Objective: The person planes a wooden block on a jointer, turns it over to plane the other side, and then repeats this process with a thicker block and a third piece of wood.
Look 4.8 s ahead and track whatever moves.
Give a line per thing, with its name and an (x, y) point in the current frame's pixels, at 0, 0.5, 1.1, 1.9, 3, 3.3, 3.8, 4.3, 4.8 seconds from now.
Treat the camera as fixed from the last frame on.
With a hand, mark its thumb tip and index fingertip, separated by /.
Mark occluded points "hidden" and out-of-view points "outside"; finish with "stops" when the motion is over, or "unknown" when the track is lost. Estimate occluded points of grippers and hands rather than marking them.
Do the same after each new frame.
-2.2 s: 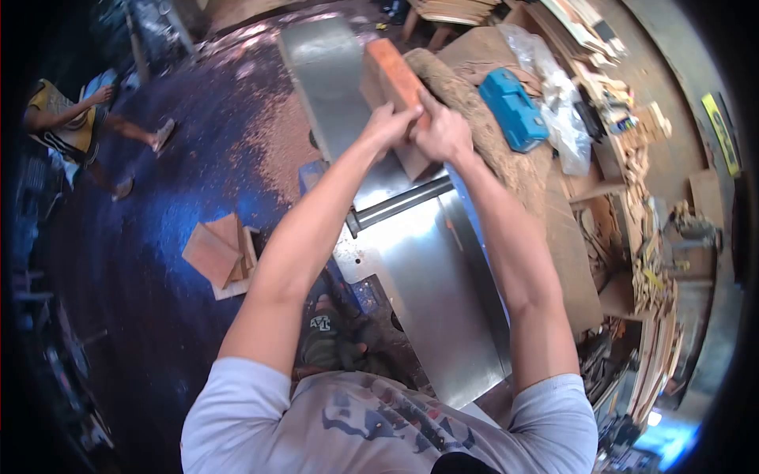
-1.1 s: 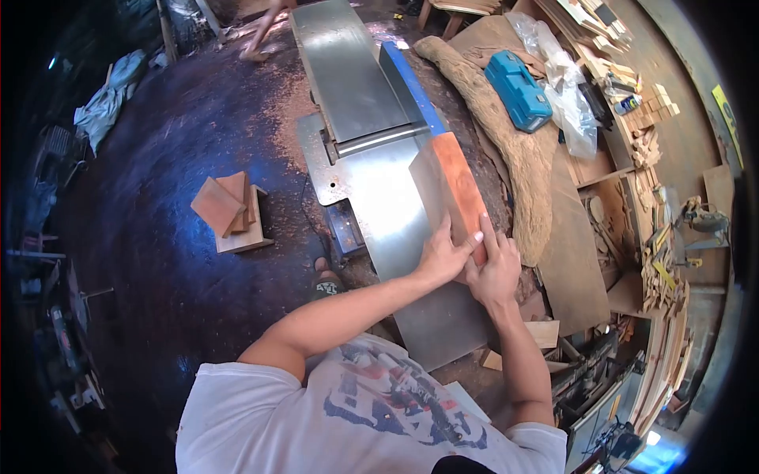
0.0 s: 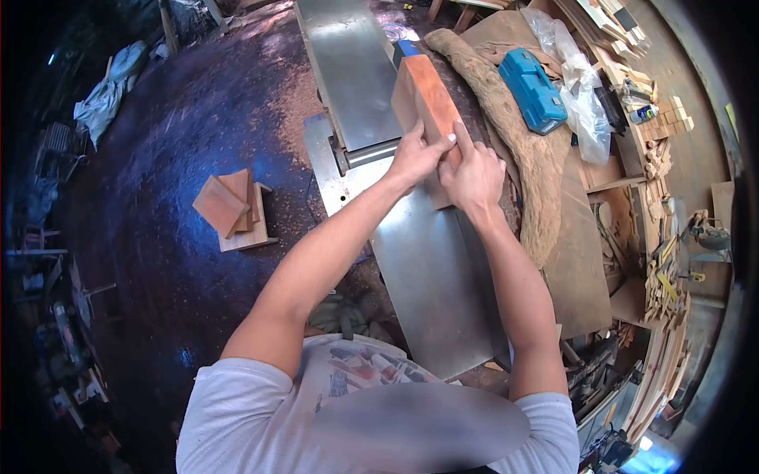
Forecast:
reddish planed wooden block: (426, 113) (405, 75) (391, 42) (485, 302) (452, 165) (448, 154) (438, 123) (421, 93) (409, 69)
left hand: (454, 136)/(435, 116) (428, 84)/(409, 78) (403, 44)/(397, 43) (503, 348)/(481, 301) (470, 199)/(448, 174) (468, 186)/(440, 160) (455, 145)/(443, 130) (438, 113)/(428, 103) (424, 81)/(410, 73)
right hand: (449, 165)/(460, 122) (425, 107)/(434, 72) (402, 65)/(412, 38) (497, 353)/(516, 325) (466, 227)/(480, 187) (465, 215)/(477, 173) (452, 178)/(462, 137) (440, 144)/(447, 106) (423, 111)/(430, 77)

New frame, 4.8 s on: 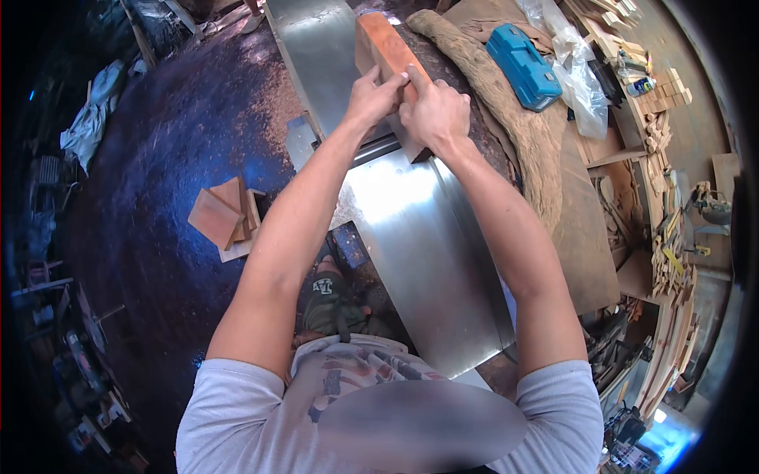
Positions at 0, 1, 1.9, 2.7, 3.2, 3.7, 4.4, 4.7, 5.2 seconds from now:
reddish planed wooden block: (389, 62) (362, 26) (201, 129) (245, 218) (233, 217) (224, 213) stops
orange-brown wooden block with a pale edge: (213, 218) (213, 218) (213, 218) (191, 239) (198, 325) (175, 259) (455, 315) (450, 292) (438, 289)
left hand: (406, 75)/(391, 66) (371, 26)/(366, 33) (209, 270)/(211, 278) (192, 252)/(202, 264) (204, 342)/(211, 356) (189, 304)/(193, 294) (392, 348)/(380, 312) (403, 338)/(391, 302) (454, 314)/(454, 286)
right hand: (408, 108)/(413, 69) (372, 48)/(379, 19) (176, 152)/(184, 106) (234, 217)/(247, 214) (224, 225)/(236, 214) (185, 282)/(205, 241) (447, 337)/(461, 320) (413, 317)/(435, 294) (431, 322)/(441, 301)

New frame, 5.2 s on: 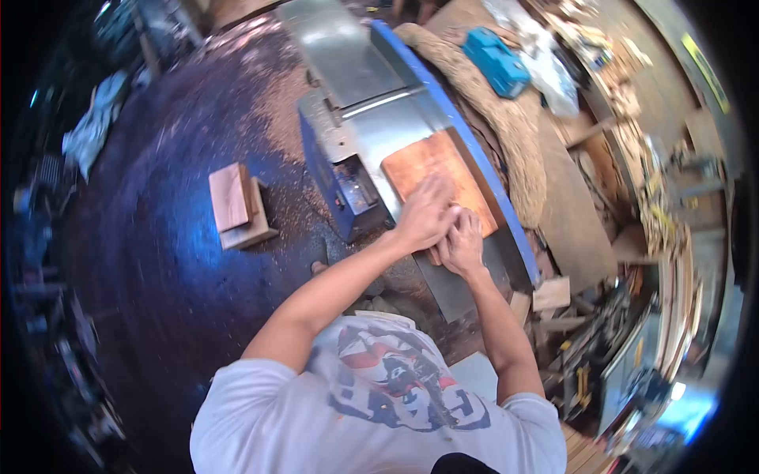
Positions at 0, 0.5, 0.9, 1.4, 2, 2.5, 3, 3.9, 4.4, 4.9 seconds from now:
orange-brown wooden block with a pale edge: (438, 193) (416, 160) (404, 137) (399, 126) (396, 121) (404, 127) (392, 109) (361, 71) (353, 59) (313, 38)
left hand: (455, 209)/(451, 187) (443, 155)/(428, 133) (431, 134)/(413, 112) unknown
right hand: (435, 236)/(442, 215) (424, 197)/(424, 179) (415, 168)/(410, 152) (412, 159)/(408, 145) (407, 151)/(404, 136) (414, 168)/(412, 152) (402, 144)/(400, 132) (363, 90)/(366, 76) (354, 73)/(357, 62) (300, 53)/(305, 46)

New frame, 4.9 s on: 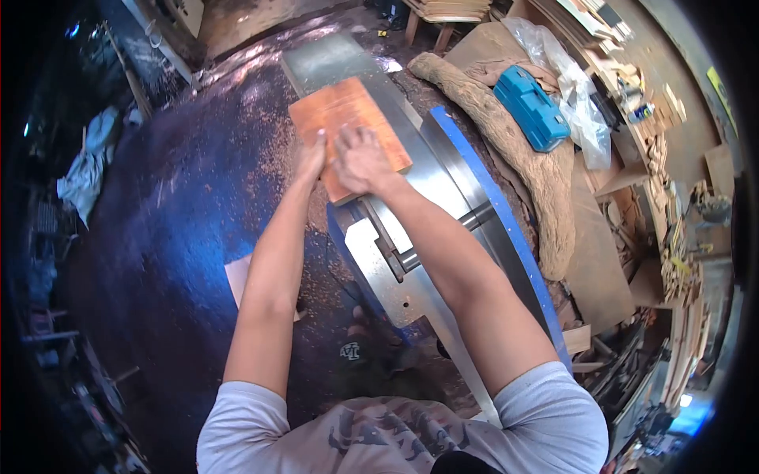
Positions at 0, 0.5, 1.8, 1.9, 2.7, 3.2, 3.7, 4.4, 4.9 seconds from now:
orange-brown wooden block with a pale edge: (349, 137) (261, 331) (490, 319) (486, 312) (476, 288) (471, 277) (465, 262) (450, 236) (435, 212)
left hand: (326, 130)/(316, 141) (280, 338)/(345, 330) (513, 311)/(503, 286) (509, 301)/(499, 276) (491, 270)/(484, 246) (482, 258)/(477, 234) (473, 242)/(469, 218) (458, 214)/(453, 192) (443, 189)/(437, 169)
right hand: (332, 163)/(335, 143) (508, 370)/(496, 357) (496, 351)/(497, 339) (496, 339)/(494, 329) (488, 316)/(486, 306) (482, 305)/(480, 295) (474, 290)/(473, 282) (459, 262)/(459, 255) (443, 237)/(445, 230)

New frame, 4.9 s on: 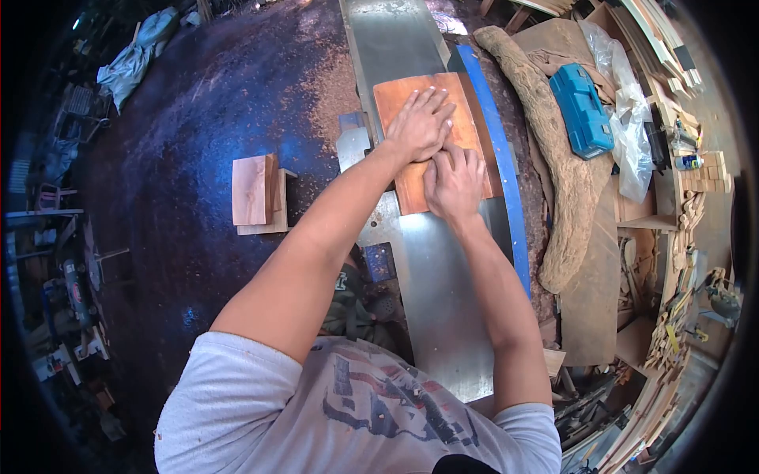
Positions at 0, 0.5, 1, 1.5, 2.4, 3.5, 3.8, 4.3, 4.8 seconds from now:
orange-brown wooden block with a pale edge: (433, 141) (426, 121) (412, 79) (337, 67) (396, 322) (505, 262) (502, 251) (496, 210) (482, 156)
left hand: (449, 123)/(450, 103) (442, 101)/(444, 84) (424, 54)/(417, 35) (304, 49)/(311, 71) (382, 328)/(423, 331) (521, 296)/(495, 252) (519, 283)/(494, 239) (513, 236)/(494, 204) (505, 167)/(486, 154)
right hand: (432, 167)/(436, 160) (424, 141)/(430, 135) (410, 92)/(416, 85) (378, 56)/(376, 57) (437, 457)/(465, 408) (509, 297)/(544, 255) (506, 303)/(538, 254) (505, 262)/(533, 210) (497, 199)/(518, 146)

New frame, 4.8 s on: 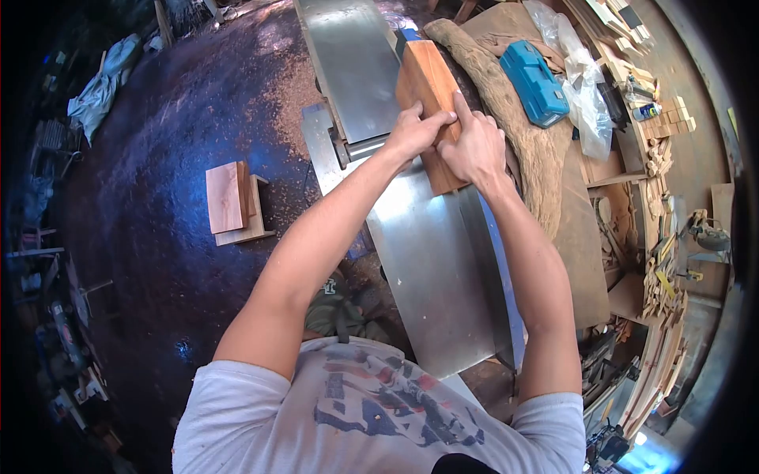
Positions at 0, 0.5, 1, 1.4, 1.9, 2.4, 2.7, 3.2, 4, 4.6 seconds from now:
orange-brown wooden block with a pale edge: (431, 109) (412, 69) (394, 38) (406, 94) (475, 316) (482, 232) (479, 211) (471, 186) (447, 139) (428, 93)
left hand: (452, 113)/(436, 110) (431, 70)/(416, 75) (411, 30)/(400, 41) (371, 107)/(352, 82) (441, 300)/(473, 283) (508, 285)/(488, 264) (501, 243)/(487, 242) (491, 224)/(474, 215) (475, 165)/(445, 145) (454, 113)/(434, 106)
right hand: (451, 144)/(461, 95) (429, 91)/(435, 58) (406, 57)/(415, 19) (437, 150)/(483, 90) (499, 381)/(556, 367) (494, 285)/(523, 244) (491, 266)/(519, 219) (484, 245)/(495, 194) (466, 183)/(472, 135) (446, 128)/(452, 88)

